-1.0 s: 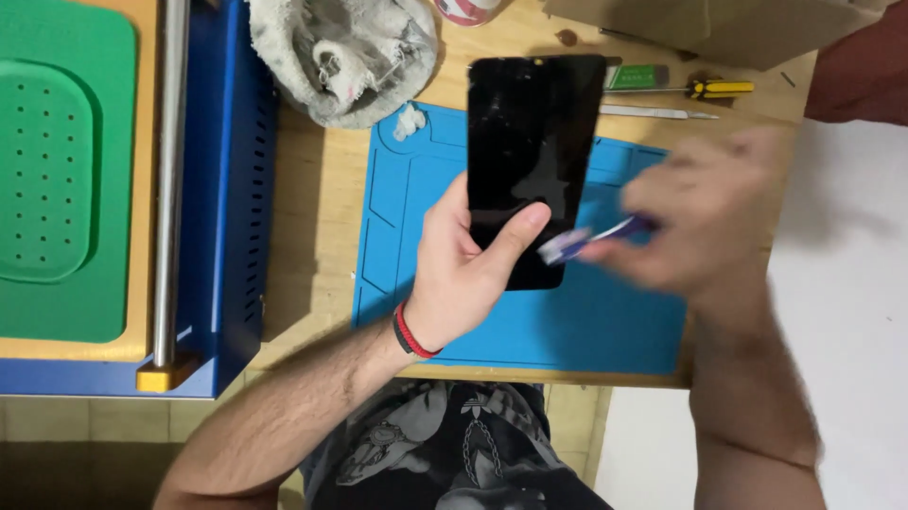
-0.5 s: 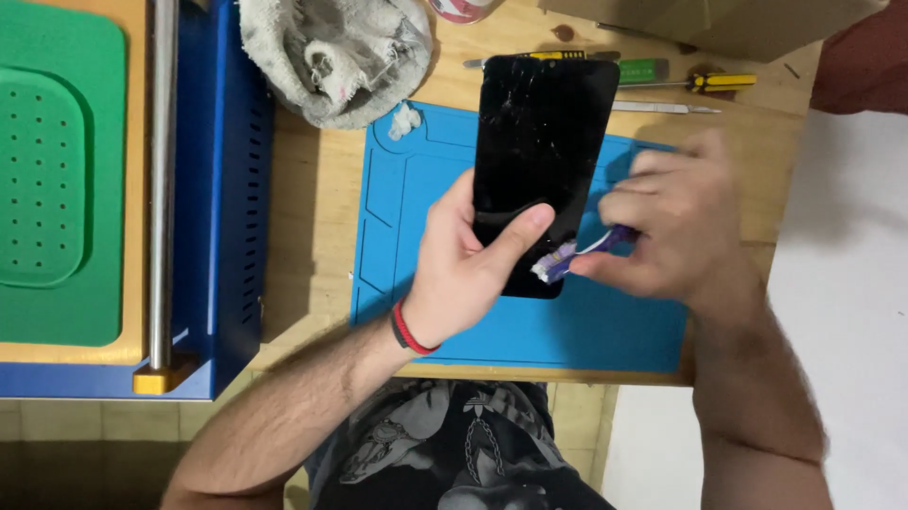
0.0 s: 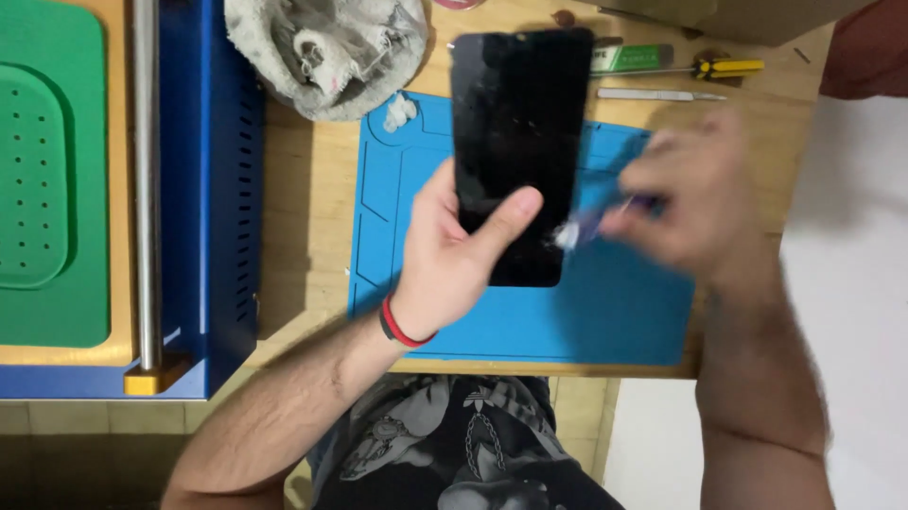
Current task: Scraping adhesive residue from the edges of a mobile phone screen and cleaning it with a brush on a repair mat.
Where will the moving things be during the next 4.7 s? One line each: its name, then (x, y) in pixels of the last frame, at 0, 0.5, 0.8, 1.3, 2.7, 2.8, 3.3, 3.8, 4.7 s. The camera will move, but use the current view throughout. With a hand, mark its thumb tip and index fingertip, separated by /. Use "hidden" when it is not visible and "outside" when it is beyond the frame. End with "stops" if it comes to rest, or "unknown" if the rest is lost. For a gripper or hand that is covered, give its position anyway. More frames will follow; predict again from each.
black phone screen: (518, 156) (541, 163) (533, 163) (533, 174) (523, 174) (521, 175) (526, 157) (538, 169) (522, 159)
purple and white toothbrush: (627, 213) (675, 231) (663, 270) (671, 283) (650, 218) (659, 216) (608, 268) (688, 171) (593, 226)
left hand: (530, 198)/(513, 172) (544, 210)/(532, 186) (541, 200)/(526, 185) (540, 199)/(540, 172) (516, 214)/(521, 188) (514, 215)/(519, 186) (531, 204)/(522, 158) (539, 212)/(531, 177) (529, 194)/(516, 178)
right hand: (602, 226)/(644, 219) (574, 242)/(583, 246) (571, 235)/(576, 241) (583, 238)/(586, 246) (597, 200)/(581, 200) (576, 225)/(608, 233) (595, 284)/(610, 263) (673, 179)/(691, 177) (553, 251)/(616, 224)

